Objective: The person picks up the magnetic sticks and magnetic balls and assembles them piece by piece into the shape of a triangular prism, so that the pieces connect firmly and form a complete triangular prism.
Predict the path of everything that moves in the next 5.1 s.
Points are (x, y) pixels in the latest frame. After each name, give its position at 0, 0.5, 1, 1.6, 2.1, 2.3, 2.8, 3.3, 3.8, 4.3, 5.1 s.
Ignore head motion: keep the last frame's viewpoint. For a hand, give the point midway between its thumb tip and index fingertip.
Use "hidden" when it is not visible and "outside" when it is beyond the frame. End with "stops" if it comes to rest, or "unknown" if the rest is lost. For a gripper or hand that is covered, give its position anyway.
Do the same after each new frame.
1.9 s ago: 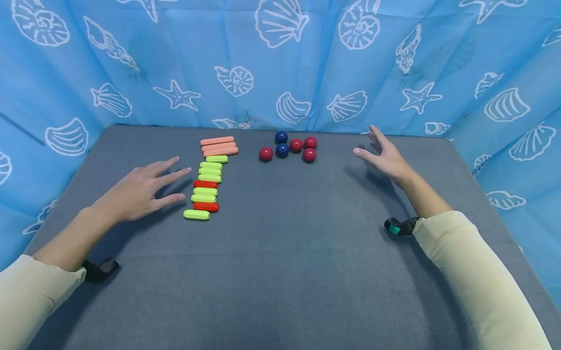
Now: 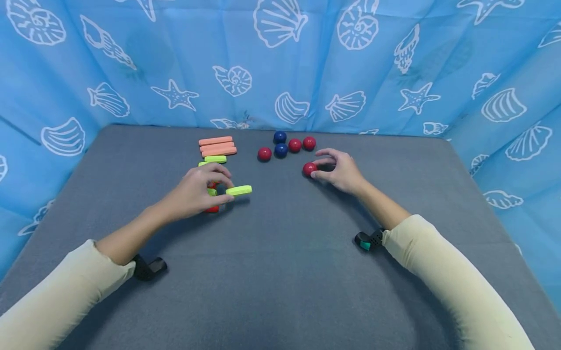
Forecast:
lime green magnetic stick: (239, 191) (283, 188) (293, 189) (293, 190) (293, 190) (293, 190) (293, 190) (293, 190) (294, 188) (298, 186) (302, 186)
red magnetic ball: (309, 170) (310, 190) (311, 191) (312, 192) (311, 191) (311, 192) (312, 191) (311, 191) (311, 192) (312, 197) (312, 200)
red magnetic ball: (265, 154) (265, 154) (265, 154) (265, 154) (264, 154) (265, 160) (265, 186) (274, 190) (275, 184) (285, 175) (294, 172)
left hand: (238, 196) (281, 191) (293, 191) (279, 168) (271, 152) (270, 160) (271, 185) (279, 189) (280, 183) (253, 180) (205, 210)
right hand: (320, 164) (320, 185) (320, 187) (320, 187) (320, 187) (320, 187) (320, 187) (320, 187) (318, 186) (318, 192) (316, 194)

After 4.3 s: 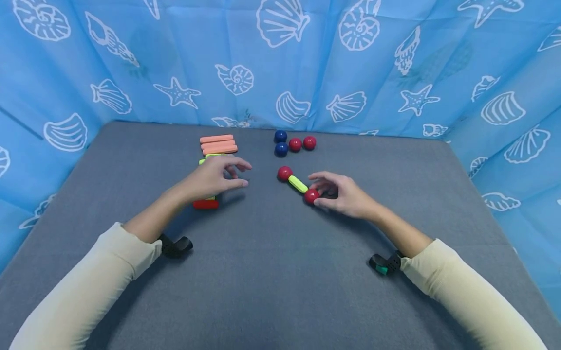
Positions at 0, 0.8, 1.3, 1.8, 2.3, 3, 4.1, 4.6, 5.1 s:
red magnetic stick: (206, 204) (208, 205) (238, 201) (288, 199) stops
lime green magnetic stick: (202, 195) (202, 195) (202, 195) (202, 195) (202, 195) (203, 197) (243, 185) (277, 179) (282, 179)
left hand: (254, 178) (206, 207) (237, 205) (289, 201) (287, 198) (202, 193) (239, 190) (274, 182) (281, 178)

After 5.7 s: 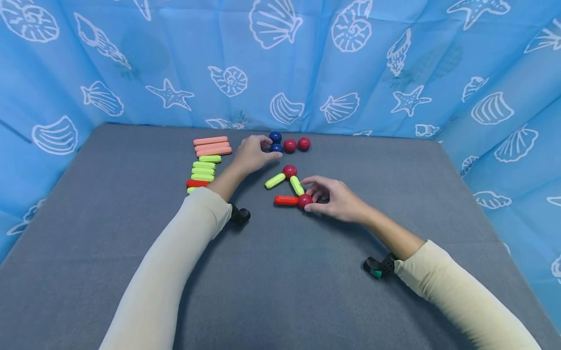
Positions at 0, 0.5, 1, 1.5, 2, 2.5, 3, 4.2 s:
blue magnetic ball: (276, 149) (267, 158) (265, 195) (267, 199) (266, 200) (266, 200) (266, 200) (267, 196)
left hand: (282, 149) (274, 159) (269, 193) (272, 194) (278, 182) (280, 183) (280, 180) (280, 193)

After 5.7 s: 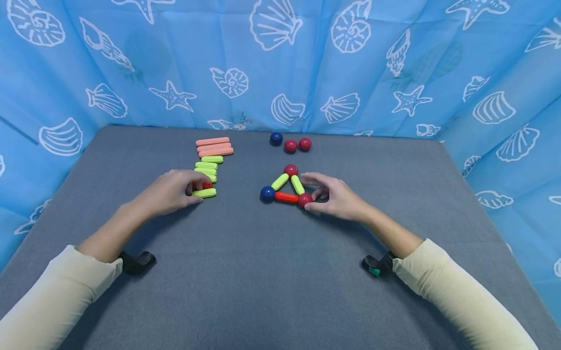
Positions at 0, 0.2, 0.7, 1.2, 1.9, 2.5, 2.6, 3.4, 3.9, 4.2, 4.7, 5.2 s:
lime green magnetic stick: (204, 193) (214, 191) (265, 164) (289, 159) stops
red magnetic stick: (207, 185) (207, 185) (207, 185) (207, 185) (207, 185) (207, 185) (207, 185) (221, 184) (266, 183) (270, 187) stops
left hand: (211, 194) (221, 192) (271, 164) (296, 161) (287, 163) (210, 181) (206, 184) (231, 184) (273, 184) (277, 189) (273, 188) (267, 156)

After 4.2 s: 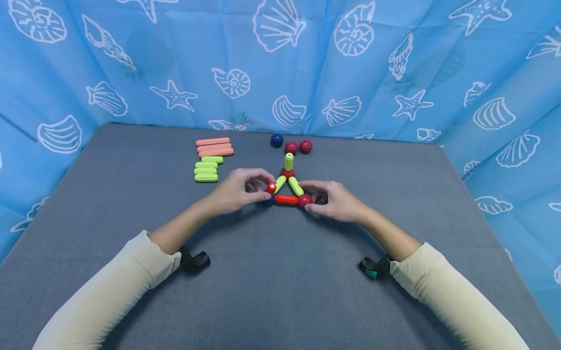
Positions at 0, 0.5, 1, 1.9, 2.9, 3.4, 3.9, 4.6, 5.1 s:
blue magnetic ball: (276, 140) (276, 140) (276, 140) (277, 142) (287, 150) stops
red magnetic ball: (291, 147) (291, 147) (291, 147) (291, 147) (291, 147) (291, 147) (291, 147) (285, 140) (276, 143)
left hand: (277, 191) (274, 189) (268, 157) (286, 140) (295, 146) (291, 131) (292, 140) (291, 137) (284, 137)

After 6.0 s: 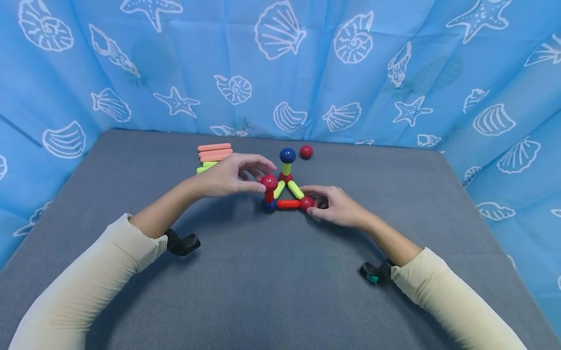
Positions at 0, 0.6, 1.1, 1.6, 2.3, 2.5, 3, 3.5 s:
long pink magnetic stick: (215, 157) (215, 157) (215, 157) (218, 157) (220, 149) (230, 147) (265, 165) (276, 172)
left hand: (275, 179) (249, 163) (214, 153) (211, 155) (218, 137) (230, 132) (269, 150) (282, 156)

